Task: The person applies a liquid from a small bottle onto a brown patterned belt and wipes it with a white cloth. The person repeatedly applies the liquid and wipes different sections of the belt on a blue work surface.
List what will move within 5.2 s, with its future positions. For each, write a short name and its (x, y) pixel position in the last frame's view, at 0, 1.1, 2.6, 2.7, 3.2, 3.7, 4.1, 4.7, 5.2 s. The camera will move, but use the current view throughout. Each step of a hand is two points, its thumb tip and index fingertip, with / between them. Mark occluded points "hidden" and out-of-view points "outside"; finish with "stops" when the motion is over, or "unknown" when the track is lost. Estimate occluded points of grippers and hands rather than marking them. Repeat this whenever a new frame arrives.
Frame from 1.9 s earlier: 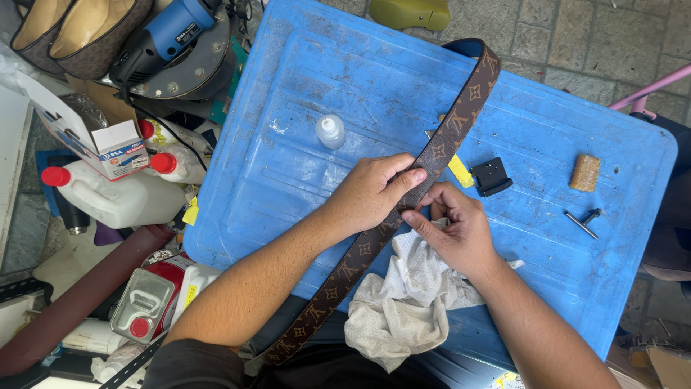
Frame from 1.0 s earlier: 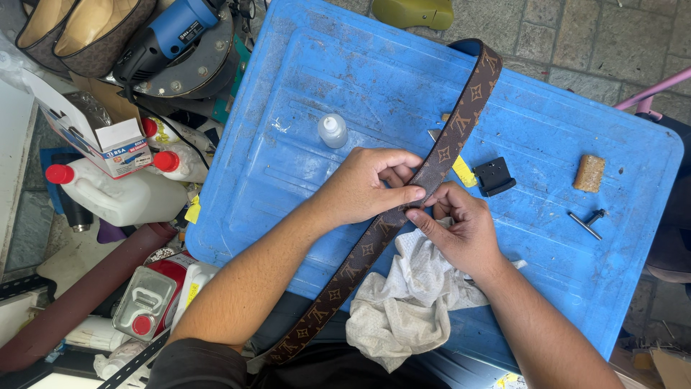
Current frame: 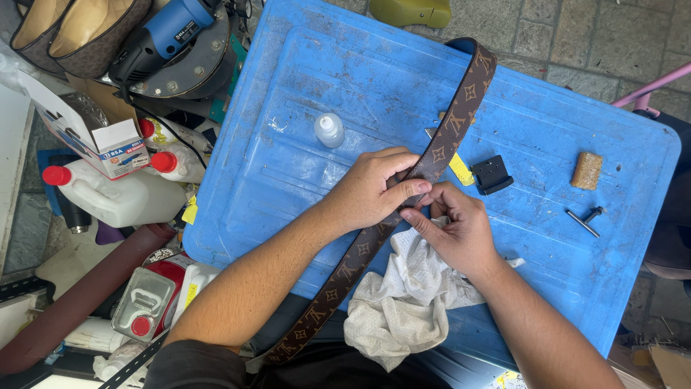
brown patterned belt: (397, 210) (390, 201) (385, 197) (386, 195) (386, 191) (388, 197) stops
white cloth: (410, 297) (410, 296) (412, 298) (412, 298) (409, 295) (412, 290) (399, 283) (390, 276) (393, 279)
left hand: (429, 187)/(425, 177) (414, 177)/(393, 184) (408, 161)/(391, 170) (407, 161)/(391, 170) (404, 150)/(387, 175) (412, 167)/(400, 175) (410, 170)/(384, 174) stops
right hand: (405, 214)/(420, 207) (420, 207)/(424, 190) (415, 212)/(420, 202) (415, 211)/(423, 205) (444, 212)/(436, 208) (426, 206)/(426, 194) (410, 191)/(416, 184) (410, 182)/(423, 183) (408, 189)/(423, 190)

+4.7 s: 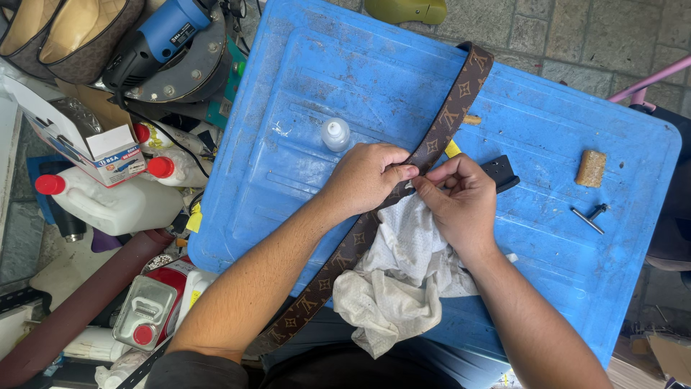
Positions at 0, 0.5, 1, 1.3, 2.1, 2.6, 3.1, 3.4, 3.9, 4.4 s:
white cloth: (399, 276) (402, 278) (403, 268) (396, 276) (396, 269) (392, 285) stops
left hand: (418, 172)/(387, 175) (420, 168)/(392, 174) (415, 166)/(394, 178) (414, 164)/(392, 175) (412, 165)/(400, 173) (420, 163)/(419, 164) (409, 140)/(423, 162) (409, 142)/(418, 158) (416, 160)/(414, 161) (413, 166)/(422, 148)
right hand: (416, 180)/(430, 181) (414, 188)/(429, 188) (422, 171)/(437, 176) (412, 183)/(427, 187) (422, 171)/(437, 175) (408, 198)/(416, 182) (400, 206)/(394, 199) (398, 206)/(395, 201) (396, 207)/(406, 211) (396, 207)/(397, 206)

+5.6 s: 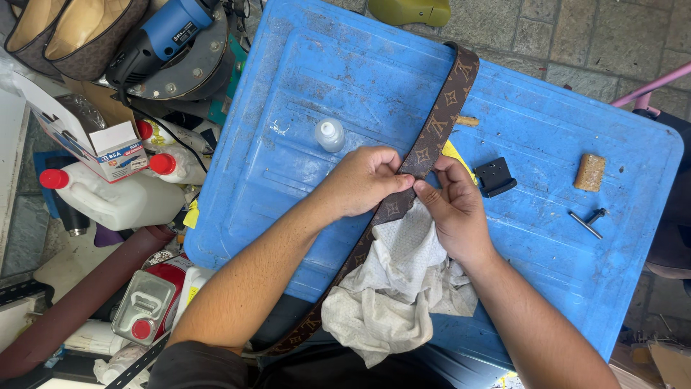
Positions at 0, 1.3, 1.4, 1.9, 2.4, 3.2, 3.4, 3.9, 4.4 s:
brown patterned belt: (397, 199) (395, 206) (398, 206) (398, 205) (396, 203) (387, 201) (386, 201) (375, 205) (375, 205)
white cloth: (396, 284) (400, 298) (401, 297) (396, 292) (392, 290) (394, 285) (394, 286) (389, 289) (382, 294)
small clear dropper bottle: (329, 135) (329, 135) (329, 135) (329, 135) (329, 135) (329, 135) (329, 135) (316, 179) (316, 144)
left hand: (413, 182)/(402, 185) (400, 200)/(428, 138) (400, 198)/(426, 140) (401, 193)/(428, 144) (390, 184)/(429, 134) (410, 163)/(420, 137) (408, 160)/(417, 139) (320, 196)/(290, 161) (321, 154)/(299, 132)
right hand: (417, 187)/(421, 159) (409, 213)/(412, 201) (411, 211)/(413, 199) (413, 211)/(417, 170) (408, 209)/(413, 178) (404, 201)/(412, 193) (404, 201)/(411, 194) (399, 203)/(398, 173) (392, 207)/(382, 183)

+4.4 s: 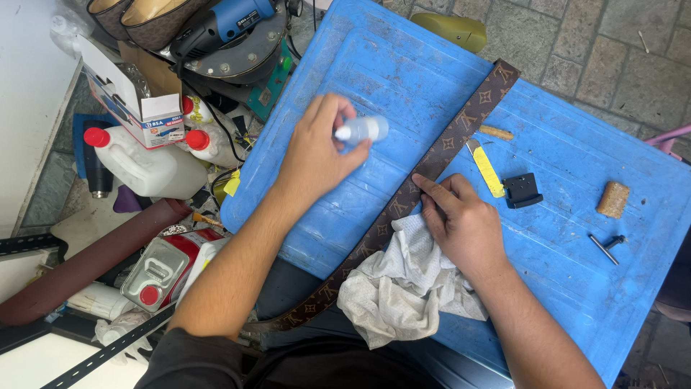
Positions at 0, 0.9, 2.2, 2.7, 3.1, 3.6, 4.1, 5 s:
brown patterned belt: (405, 199) (405, 199) (384, 213) (400, 195) (410, 180) (410, 184) (413, 175) (409, 180)
white cloth: (403, 281) (405, 278) (407, 284) (410, 275) (415, 268) (414, 271) (418, 277) (441, 268)
small clear dropper bottle: (364, 130) (379, 92) stops
left hand: (364, 142)/(349, 118) (361, 147)/(351, 129) (371, 243)/(375, 217) (395, 209)/(401, 184) (400, 201)/(404, 174) (411, 186)/(401, 175) (410, 178)/(405, 158) (381, 134)/(350, 108)
right hand: (422, 200)/(416, 177) (423, 198)/(425, 171) (429, 201)/(416, 169) (444, 196)/(460, 178) (437, 187)/(446, 184) (431, 195)/(444, 181) (465, 246)/(446, 222) (427, 185)/(435, 179)

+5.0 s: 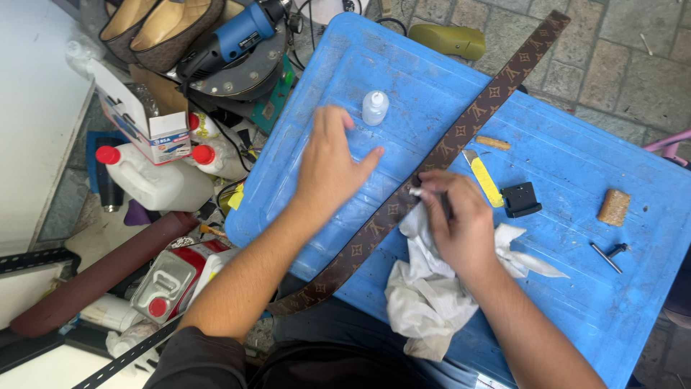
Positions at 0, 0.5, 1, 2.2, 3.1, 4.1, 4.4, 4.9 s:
white cloth: (437, 281) (444, 291) (443, 294) (441, 294) (432, 283) (431, 279) (427, 277) (422, 274)
small clear dropper bottle: (375, 108) (383, 159) (371, 170) (374, 169) (368, 135) stops
left hand: (378, 149)/(346, 124) (376, 175)/(387, 147) (360, 185)/(380, 164) (361, 183)/(379, 162) (392, 224)/(395, 203) (392, 221)/(390, 208) (392, 224)/(394, 200) (393, 222)/(396, 201)
right hand: (423, 198)/(430, 193) (420, 210)/(425, 205) (418, 210)/(423, 203) (419, 210)/(422, 202) (408, 193)/(416, 187) (422, 204)/(410, 187) (412, 190)/(412, 184) (410, 193)/(403, 182)

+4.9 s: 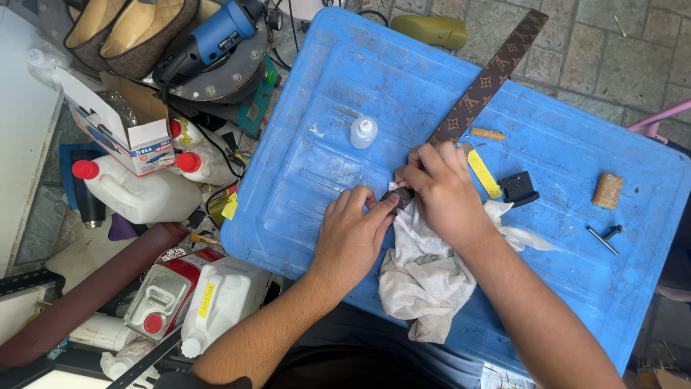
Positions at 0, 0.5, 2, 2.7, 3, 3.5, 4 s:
brown patterned belt: (401, 197) (397, 196) (393, 199) (398, 196) (395, 199) (397, 198) (402, 183)
white cloth: (428, 270) (432, 275) (429, 279) (427, 278) (424, 284) (470, 334) (484, 386)
left hand: (394, 220)/(396, 198) (392, 222)/(394, 198) (395, 218)/(381, 213) (394, 221)/(380, 218) (394, 221)/(380, 218) (400, 214)/(388, 178) (404, 160)/(383, 187)
right hand: (409, 188)/(402, 178) (413, 194)/(402, 184) (405, 195)/(407, 183) (412, 197)/(413, 185) (406, 195)/(409, 185) (479, 252)/(487, 244) outside/(479, 325)

